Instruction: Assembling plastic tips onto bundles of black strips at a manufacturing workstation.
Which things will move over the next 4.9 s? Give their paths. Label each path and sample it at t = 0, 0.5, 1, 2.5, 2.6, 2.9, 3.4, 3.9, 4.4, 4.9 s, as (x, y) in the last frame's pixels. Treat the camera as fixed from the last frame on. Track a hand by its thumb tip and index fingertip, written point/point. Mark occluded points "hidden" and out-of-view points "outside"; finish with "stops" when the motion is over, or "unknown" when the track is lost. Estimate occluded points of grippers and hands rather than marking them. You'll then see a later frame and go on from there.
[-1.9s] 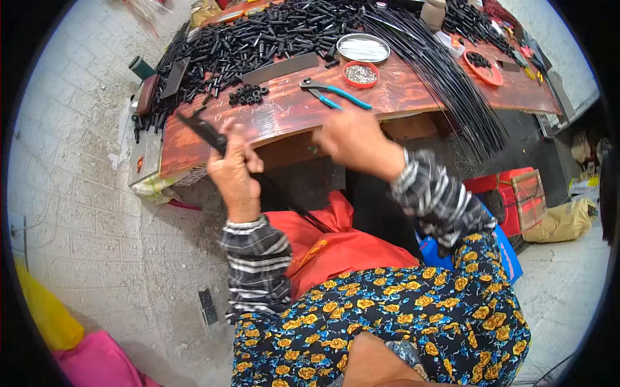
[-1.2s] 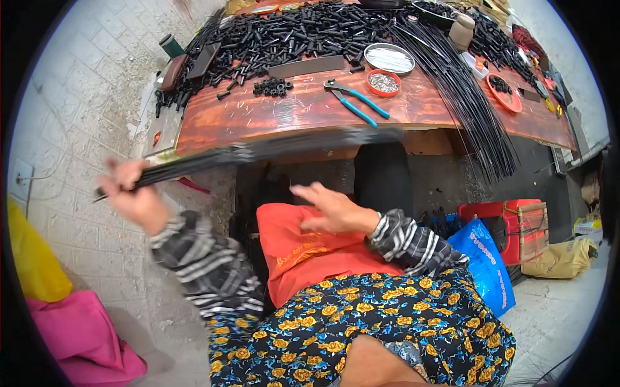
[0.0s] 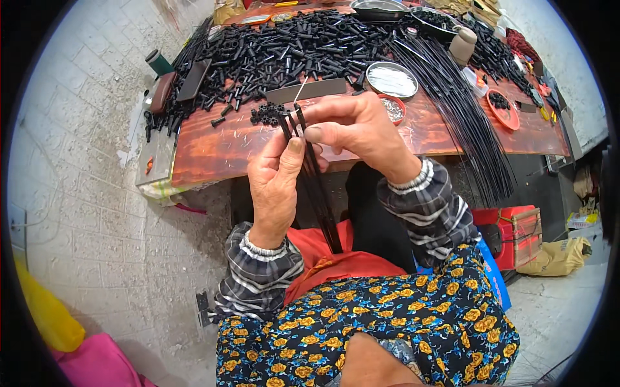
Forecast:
bundle of black umbrella ribs: (314, 186) (320, 172) (316, 170) (316, 189) (316, 190) (319, 191) (314, 190) (309, 186) stops
left hand: (299, 139)/(310, 125) (297, 100)/(313, 111) (279, 94)/(288, 93) (265, 111)/(281, 118) (266, 112)/(282, 119) (264, 112)/(282, 126) (259, 109)/(272, 108) (257, 111)/(277, 109) (269, 116)/(278, 108) (269, 111)/(271, 108)
right hand: (310, 133)/(302, 123) (298, 125)/(315, 122) (304, 96)/(303, 99) (302, 140)/(311, 128) (302, 140)/(311, 127) (308, 140)/(316, 128) (285, 141)/(293, 131) (287, 126)/(277, 126) (282, 131)/(277, 127) (284, 129)/(282, 129)

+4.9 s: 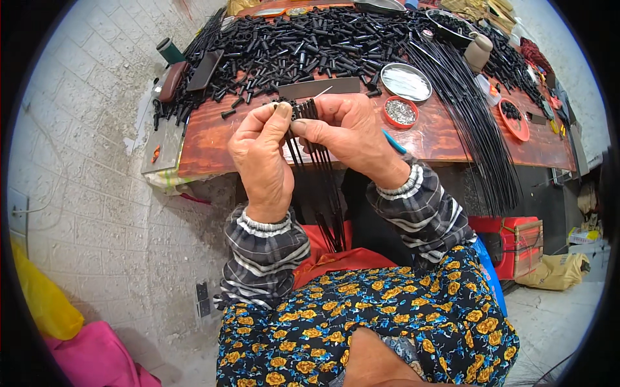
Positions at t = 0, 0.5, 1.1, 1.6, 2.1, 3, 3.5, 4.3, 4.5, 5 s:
bundle of black umbrella ribs: (319, 182) (319, 171) (327, 154) (327, 148) (320, 173) (319, 192) (318, 189) (315, 193) (320, 191) (321, 190)
black notched plastic tip: hidden hidden (265, 114) (264, 116) (264, 96) (278, 111) (279, 105) (276, 113) (281, 112) (281, 112)
left hand: (282, 109)/(284, 105) (286, 112)/(286, 96) (252, 128)/(250, 119) (263, 122)/(261, 114) (257, 101)/(261, 88) (260, 105)/(273, 87) (258, 98)/(273, 90) (258, 104)/(272, 96) (273, 119)/(275, 101) (272, 120)/(280, 97)
right hand: (296, 127)/(294, 127) (303, 112)/(291, 109) (323, 95)/(313, 95) (324, 95)/(314, 95) (307, 126)/(296, 124) (289, 140)/(286, 144) (285, 131)/(288, 136) (278, 137)/(305, 145) (284, 138)/(305, 144) (292, 134)/(296, 143)

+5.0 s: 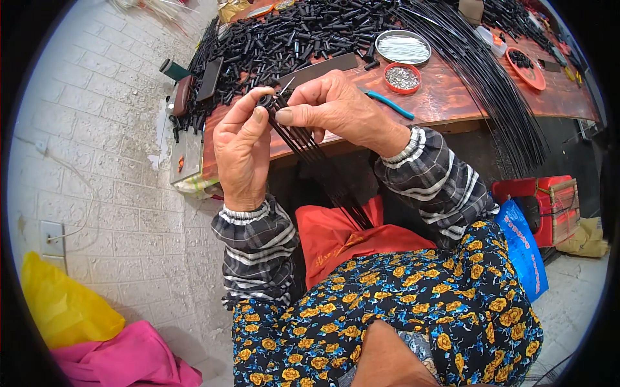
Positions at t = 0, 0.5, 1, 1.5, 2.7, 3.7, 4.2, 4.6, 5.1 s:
bundle of black umbrella ribs: (320, 166) (317, 178) (320, 197) (330, 165) (329, 168) (320, 181) (313, 180) (301, 182) (310, 193)
blue-handled end-cutting pliers: (380, 101) (380, 101) (380, 101) (380, 101) (380, 101) (380, 101) (380, 101) (361, 105) (332, 156)
black notched plastic tip: (265, 102) (262, 123) (259, 151) (296, 87) (300, 93) (304, 137) (295, 147) (278, 163) (279, 164)
left hand: (259, 110)/(265, 88) (247, 131)/(269, 103) (239, 174)/(274, 136) (267, 109)/(269, 90) (306, 109)/(317, 76) (289, 140)/(317, 137) (286, 153)/(314, 146) (269, 168)/(299, 165) (259, 161)/(294, 143)
right hand: (279, 119)/(288, 126) (274, 137)/(299, 142) (279, 168)/(300, 167) (300, 109)/(304, 110) (315, 111)/(311, 130) (326, 148)/(316, 116) (353, 137)/(347, 104) (380, 134)/(376, 101) (351, 163)/(339, 149)

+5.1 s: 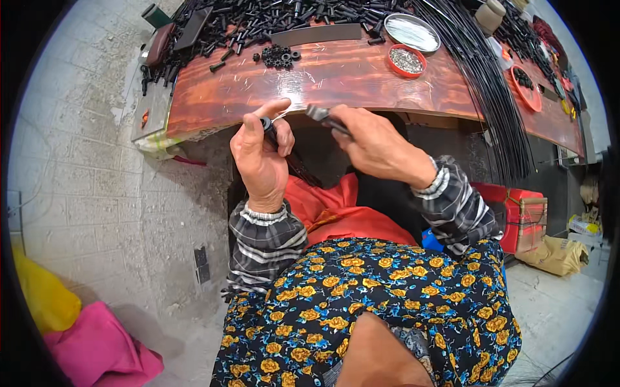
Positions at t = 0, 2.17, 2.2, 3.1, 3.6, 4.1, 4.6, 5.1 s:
bundle of black umbrella ribs: (295, 163) (295, 161) (296, 155) (297, 159) (299, 164) (319, 152) (336, 131) (341, 135)
blue-handled end-cutting pliers: (335, 123) (337, 131) (341, 143) (322, 114) (326, 110) (413, 39) (390, 45) (417, 33)
black notched plastic tip: (265, 124) (282, 147) (285, 148) (273, 119) (273, 120) (280, 120) (310, 98) (318, 96)
left hand: (241, 117)/(284, 102) (316, 163)/(309, 122) (318, 165)/(312, 124) (228, 95)/(301, 103) (228, 99)/(292, 102) (265, 127)/(296, 115) (309, 107)/(324, 98) (316, 102)/(332, 99)
right hand: (341, 136)/(331, 119) (371, 150)/(350, 133) (383, 171)/(359, 160) (349, 126)/(323, 86) (333, 121)/(345, 114) (417, 63)/(421, 57) (399, 57)/(402, 56) (409, 53)/(408, 48)

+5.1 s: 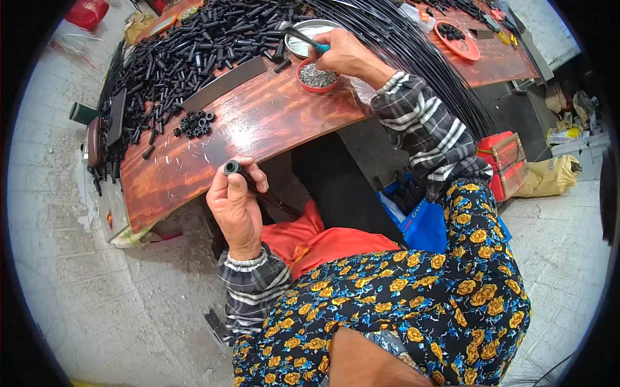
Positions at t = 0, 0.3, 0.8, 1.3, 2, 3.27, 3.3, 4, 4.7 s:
bundle of black umbrella ribs: (267, 196) (272, 198) (276, 196) (278, 199) (279, 200) (274, 206) (274, 208) (278, 213) (273, 214)
blue-handled end-cutting pliers: (312, 42) (344, 44) (344, 93) (290, 137) (275, 134) (277, 177) (277, 178) (266, 178) (265, 183)
black notched plastic tip: (232, 168) (242, 173) (252, 176) (252, 177) (253, 177) (226, 199) (227, 200) (224, 205) (216, 210)
left hand: (229, 179)/(247, 162) (239, 183)/(260, 163) (245, 185)/(264, 153) (246, 188)/(255, 149) (249, 188)/(255, 150) (188, 193)/(249, 167) (189, 193)/(248, 166) (185, 202)/(246, 174) (180, 207)/(239, 183)
right hand: (315, 64)/(312, 59) (312, 74)/(313, 66) (298, 148)/(296, 123) (277, 178)/(260, 153) (279, 172)/(253, 149) (299, 177)/(293, 163) (299, 177)/(290, 163) (295, 159)/(274, 150) (287, 184)/(276, 169)

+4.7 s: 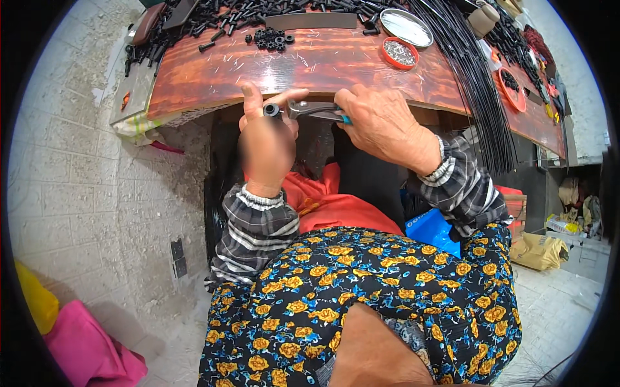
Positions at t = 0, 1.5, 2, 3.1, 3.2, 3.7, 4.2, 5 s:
bundle of black umbrella ribs: (298, 157) (150, 224) (223, 163) (223, 163) (223, 163) hidden hidden hidden
blue-handled end-cutting pliers: (325, 111) (350, 61) stops
black notched plastic tip: (271, 110) (97, 181) hidden hidden hidden hidden hidden hidden
single hinged black umbrella rib: hidden hidden hidden hidden hidden (474, 42) (468, 63) (450, 43)
left hand: (241, 87)/(304, 99) (86, 183)/(96, 168) (222, 197)/(224, 200) (272, 235)/(274, 234) (257, 229)/(260, 227) (206, 163)/(207, 160) (287, 91)/(287, 82) (377, 81)/(371, 75)
right hand: (344, 122)/(344, 103) (455, 67)/(464, 72) (473, 74)/(480, 73) (512, 61)/(518, 60) (516, 62)/(520, 61) (478, 65)/(485, 67) (455, 88)/(465, 86) (499, 73)/(494, 74)

